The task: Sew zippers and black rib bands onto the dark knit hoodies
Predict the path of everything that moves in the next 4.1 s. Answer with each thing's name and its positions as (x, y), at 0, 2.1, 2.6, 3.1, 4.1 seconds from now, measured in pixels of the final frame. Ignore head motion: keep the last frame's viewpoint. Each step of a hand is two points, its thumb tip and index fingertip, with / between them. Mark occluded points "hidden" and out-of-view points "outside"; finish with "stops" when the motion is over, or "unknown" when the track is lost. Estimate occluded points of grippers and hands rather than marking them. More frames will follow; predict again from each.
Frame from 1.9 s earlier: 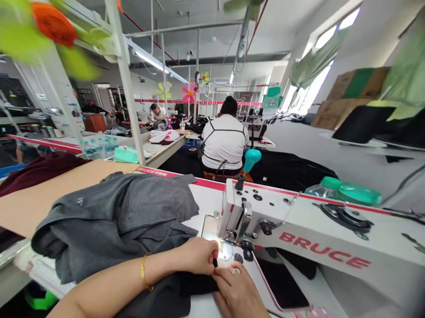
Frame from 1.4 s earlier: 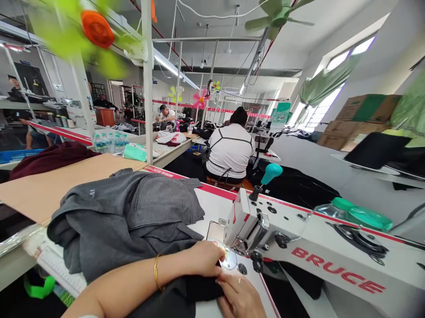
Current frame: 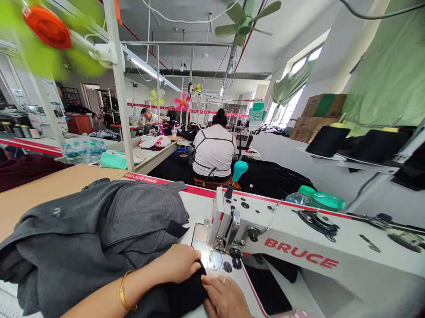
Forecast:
dark grey knit hoodie panel: (80, 256) (128, 236) (99, 239) (106, 253) (102, 249)
right hand: (208, 292)/(202, 287) (218, 271)/(213, 267) (218, 272)/(208, 261) (205, 271)/(207, 274) (218, 258)/(212, 257)

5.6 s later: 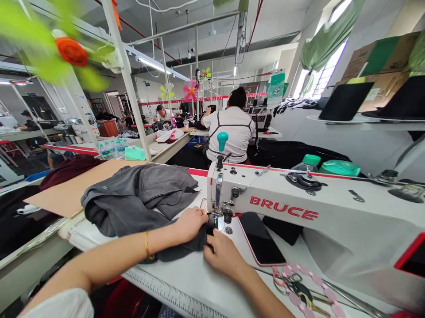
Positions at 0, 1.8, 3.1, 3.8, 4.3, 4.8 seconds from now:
dark grey knit hoodie panel: (133, 219) (113, 223) (121, 210) (134, 196) (135, 191) (140, 186)
pink-cased phone with bead strap and keys: (260, 238) (187, 276) (177, 156) (181, 155) (182, 154) (179, 141)
left hand: (202, 221)/(204, 224) (173, 230)/(197, 240) (172, 154)/(172, 154) (177, 153)/(177, 153) (178, 152)/(176, 153) (179, 146)/(179, 146)
right hand: (210, 245)/(208, 250) (193, 311)/(194, 250) (165, 216)/(165, 210) stops

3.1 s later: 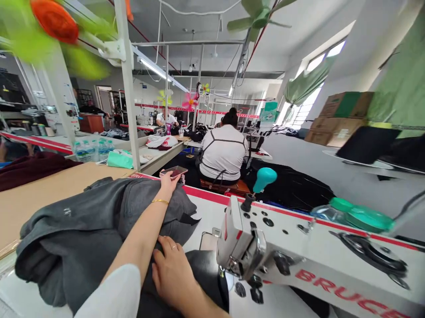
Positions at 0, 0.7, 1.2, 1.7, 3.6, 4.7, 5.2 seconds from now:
dark grey knit hoodie panel: (83, 256) (109, 226) (111, 218) (120, 211) (85, 270) (92, 285) (92, 276)
pink-cased phone with bead strap and keys: (174, 172) (177, 169) (177, 168) (176, 153) hidden hidden hidden
left hand: (167, 168)/(167, 168) (172, 166)/(171, 166) (173, 165)/(171, 166) (175, 158)/(175, 159) (169, 252)/(174, 241) outside/(181, 284) outside/(232, 314)

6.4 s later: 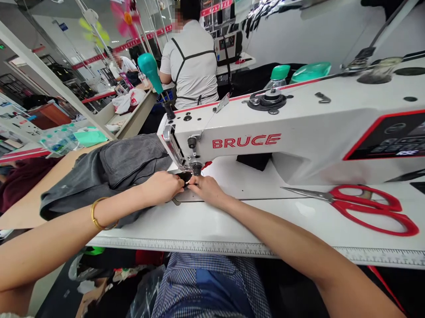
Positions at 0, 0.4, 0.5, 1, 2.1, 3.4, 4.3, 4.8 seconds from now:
dark grey knit hoodie panel: (93, 190) (101, 182) (105, 182) (96, 183) (93, 183) (98, 184) (87, 193) (89, 196)
left hand: (182, 189)/(177, 189) (182, 189)/(190, 188) (181, 188)/(190, 187) (182, 179)/(184, 180) (183, 200)/(176, 194) (182, 193)/(175, 193) (184, 194)/(180, 192) (177, 187)/(179, 187)
right hand: (189, 187)/(189, 185) (190, 202)/(191, 206) (190, 200)/(191, 206) (193, 190)/(194, 193) (187, 202)/(188, 207) (189, 191)/(188, 192) (196, 188)/(192, 191) (194, 187)/(193, 191)

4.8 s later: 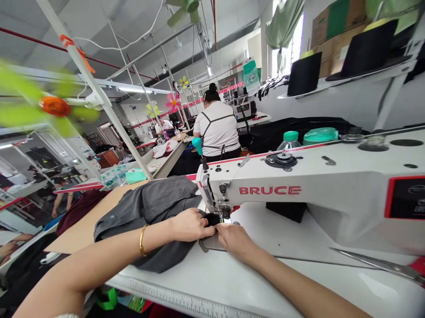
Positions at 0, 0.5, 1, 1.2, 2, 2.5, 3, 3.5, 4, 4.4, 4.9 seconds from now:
dark grey knit hoodie panel: (136, 225) (140, 226) (142, 216) (140, 217) (139, 223) (139, 221) (138, 222) (146, 222) (154, 225) (153, 221) (134, 225)
left hand: (206, 229)/(208, 230) (211, 234)/(204, 228) (211, 239)/(205, 239) (216, 247)/(207, 244) (217, 241)/(207, 239) (214, 244)/(207, 240) (222, 251)/(218, 234) (211, 239)/(215, 235) (210, 233)/(218, 232) (211, 224)/(217, 225) (210, 227)/(212, 227)
right hand: (222, 232)/(221, 237) (223, 235)/(221, 238) (219, 239)/(216, 237) (214, 251)/(215, 250) (216, 240)/(217, 243) (217, 242)/(219, 243) (220, 240)/(220, 239) (221, 240)/(219, 243) (225, 238)/(224, 242) (228, 233)/(222, 230) (232, 226)/(228, 227)

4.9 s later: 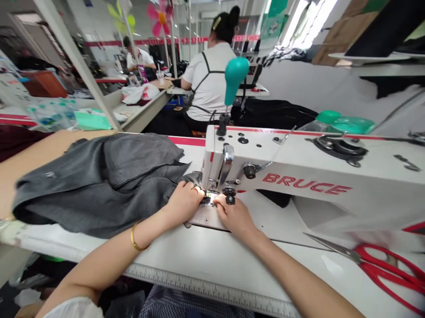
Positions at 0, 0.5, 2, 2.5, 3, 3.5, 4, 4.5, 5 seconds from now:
dark grey knit hoodie panel: (86, 196) (63, 184) (25, 195) (25, 195) (25, 195) hidden hidden hidden hidden
dark grey knit hoodie panel: (143, 159) (143, 159) (146, 182) (144, 175) (132, 213) (122, 203) (122, 205) (123, 212) (123, 212)
black rib band: (276, 198) (276, 198) (276, 198) (276, 198) (276, 198) (276, 192) (263, 197) (265, 196) (276, 204)
left hand: (196, 203)/(197, 202) outside (141, 148)/(138, 139) (146, 139)/(142, 139) (142, 290)/(154, 278) (204, 263)/(213, 238) (200, 257)/(207, 237) (263, 227)/(255, 196) (295, 260)/(279, 236)
right hand: (220, 204)/(214, 203) (217, 204)/(210, 204) (165, 239)/(151, 234) (112, 227)/(111, 201) unknown

